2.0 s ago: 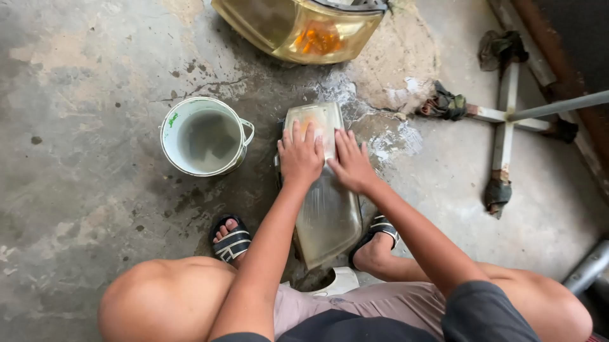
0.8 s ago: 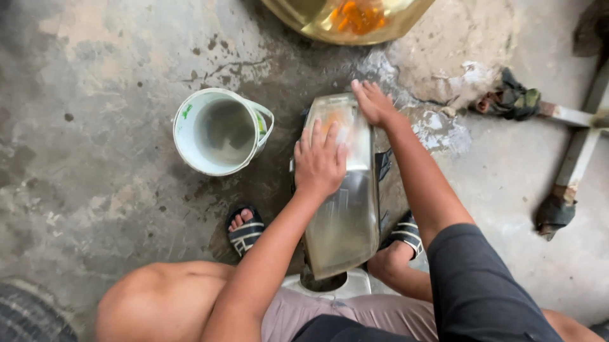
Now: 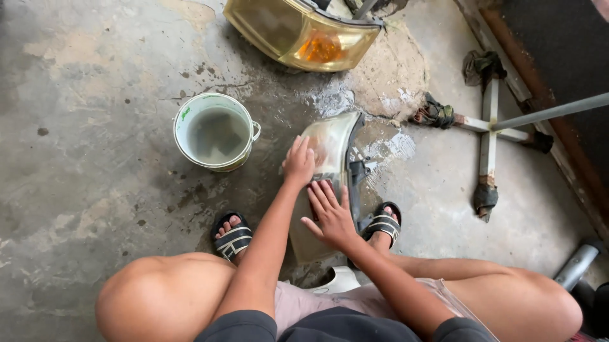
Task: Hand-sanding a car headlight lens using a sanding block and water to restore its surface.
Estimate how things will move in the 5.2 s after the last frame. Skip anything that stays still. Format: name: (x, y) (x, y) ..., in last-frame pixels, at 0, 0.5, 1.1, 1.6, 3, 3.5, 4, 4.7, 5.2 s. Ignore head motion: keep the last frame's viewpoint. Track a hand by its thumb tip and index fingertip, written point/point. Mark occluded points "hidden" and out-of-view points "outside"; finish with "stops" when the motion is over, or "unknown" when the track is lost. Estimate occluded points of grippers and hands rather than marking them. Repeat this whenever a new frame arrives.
cloudy clear headlight: (325, 185) (342, 189) (330, 185) (322, 184) (340, 186) (344, 183) (344, 182) (342, 183) (342, 190)
dark red sanding block: (322, 193) (358, 186) (349, 179) (334, 172) (335, 126) (357, 150) (337, 118) (362, 165) (355, 157)
left hand: (311, 151)/(308, 138) (312, 147)/(304, 134) (298, 143)/(298, 147) (310, 146)/(291, 140) (337, 163)/(322, 144) (351, 166)/(333, 143) (353, 172)/(335, 147) (354, 169)/(337, 146) (351, 173)/(335, 151)
right hand: (301, 220)/(309, 188) (334, 209)/(351, 173) (332, 188)/(357, 160) (328, 178)/(341, 158) (326, 121)/(346, 112) (349, 146)/(370, 134) (328, 115)/(345, 106) (358, 168)/(372, 149) (348, 154)/(362, 136)

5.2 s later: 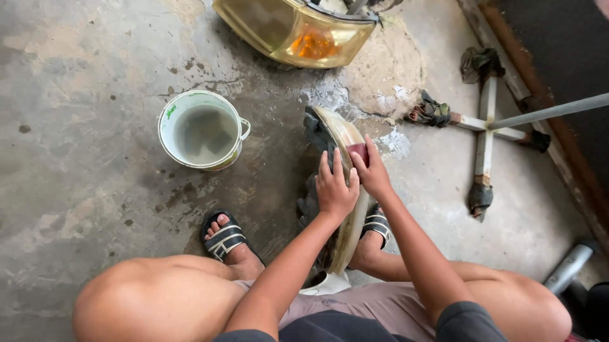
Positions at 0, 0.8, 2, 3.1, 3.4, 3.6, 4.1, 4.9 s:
cloudy clear headlight: (344, 190) (354, 190) (354, 182) (351, 177) (352, 181) (352, 186) stops
dark red sanding block: (358, 155) (328, 119) (318, 113) (317, 110) (328, 115) (343, 127) (344, 133) (331, 122)
right hand: (351, 152)/(366, 134) (327, 117)/(321, 111) (318, 109)/(313, 104) (315, 102)/(309, 103) (325, 110)/(319, 107) (338, 127)/(331, 118) (341, 137)/(334, 127) (330, 123)/(321, 115)

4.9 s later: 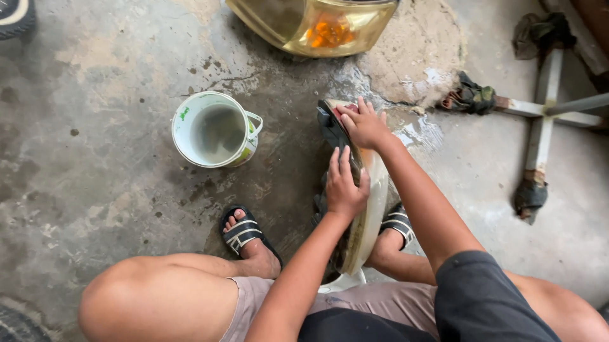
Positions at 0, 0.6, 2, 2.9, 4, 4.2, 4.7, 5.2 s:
cloudy clear headlight: (362, 187) (356, 183) (350, 174) (336, 180) (331, 194) (352, 165) (336, 180) (339, 172)
dark red sanding block: (347, 114) (352, 123) (362, 186) hidden hidden hidden hidden hidden
left hand: (364, 172)/(347, 147) (362, 169)/(343, 145) (341, 150)/(329, 128) (310, 145)/(307, 133) (306, 161)/(305, 148) (300, 167)/(300, 154) (309, 138)/(309, 128) (314, 134)/(312, 126)
right hand: (345, 116)/(337, 107) (348, 128)/(342, 117) (360, 192)/(358, 169) (319, 135)/(327, 114) (306, 118)/(308, 113) (335, 166)/(335, 145) (329, 98)/(333, 91) (328, 203)/(336, 165)

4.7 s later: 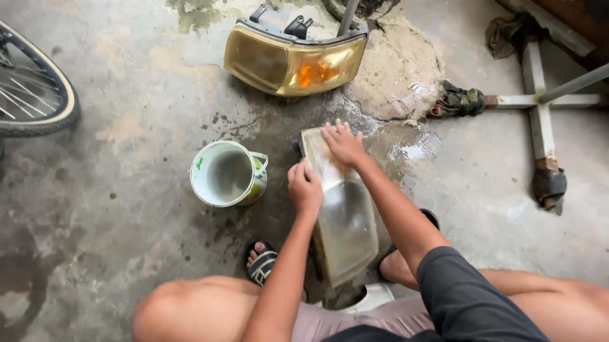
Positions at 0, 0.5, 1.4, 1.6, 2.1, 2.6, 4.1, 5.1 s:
dark red sanding block: hidden hidden hidden hidden (321, 190) hidden hidden (375, 237)
left hand: (308, 170)/(307, 161) (313, 165)/(310, 159) (318, 171)/(320, 170) (299, 176)/(304, 177) (307, 171)/(308, 170) (316, 172)/(313, 168) (315, 170)/(308, 166) (318, 163)/(305, 160)
right hand: (321, 132)/(325, 126) (335, 227)/(337, 190) (320, 193)/(327, 163) (310, 256)/(311, 213) (308, 207)/(312, 172) (317, 207)/(322, 173) (346, 242)/(365, 210) (366, 228)/(390, 218)

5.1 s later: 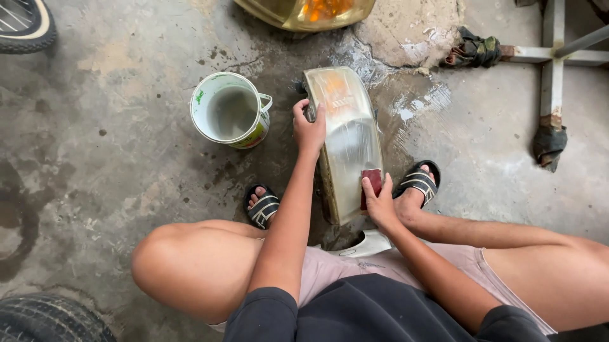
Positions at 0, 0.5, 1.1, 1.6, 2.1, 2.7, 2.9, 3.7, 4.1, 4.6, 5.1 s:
cloudy clear headlight: (343, 144) (339, 147) (360, 146) (359, 146) (353, 144) (345, 146) (343, 138) stops
dark red sanding block: (371, 187) (362, 190) (388, 192) (383, 193) (375, 190) (366, 193) (362, 179) (340, 132) (330, 133) (325, 129) (331, 139)
left hand: (322, 104)/(308, 101) (309, 111)/(295, 108) (343, 103)/(315, 98) (254, 118)/(249, 124) (355, 99)/(355, 88) (354, 124)/(347, 101) (342, 106)/(339, 87) (252, 92)/(253, 97) (269, 85)/(276, 95) (347, 151)/(325, 124) (364, 161)/(335, 135)
right hand: (364, 177)/(387, 171) (356, 183)/(382, 166) (391, 172)/(385, 181) (388, 178)/(387, 187) (379, 174)/(382, 183) (369, 175)/(386, 178) (363, 163)/(364, 142) (328, 129)/(335, 101) (320, 126)/(324, 103) (326, 122)/(333, 100) (343, 134)/(341, 110)

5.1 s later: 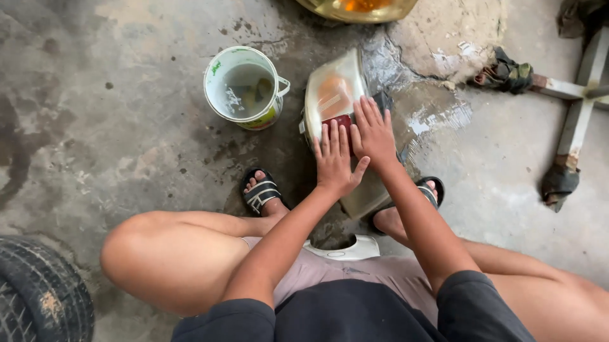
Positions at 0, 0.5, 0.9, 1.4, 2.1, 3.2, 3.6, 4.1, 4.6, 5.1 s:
cloudy clear headlight: (348, 135) (354, 135) (375, 126) (381, 122) (357, 77) (327, 146) (325, 149) (309, 158) (307, 154) (366, 120)
dark red sanding block: (339, 130) (346, 146) (366, 129) (435, 134) hidden (374, 104) (382, 110) (367, 132) (367, 127) (381, 69)
left hand: (368, 160)/(343, 127) (337, 128)/(300, 111) (331, 94)/(322, 108) (335, 57)/(338, 79) (333, 66)/(324, 80) (301, 149)/(307, 161) (313, 156)/(322, 187) (328, 121)/(298, 127) (325, 122)/(304, 126) (354, 124)/(329, 105)
right hand: (351, 127)/(355, 101) (355, 144)/(373, 112) (351, 151)/(362, 124) (418, 149)/(434, 130) (436, 68)/(436, 70) (369, 105)/(379, 111) (378, 117)/(381, 106) (364, 143)/(363, 132) (383, 134)/(383, 134) (400, 66)/(408, 60)

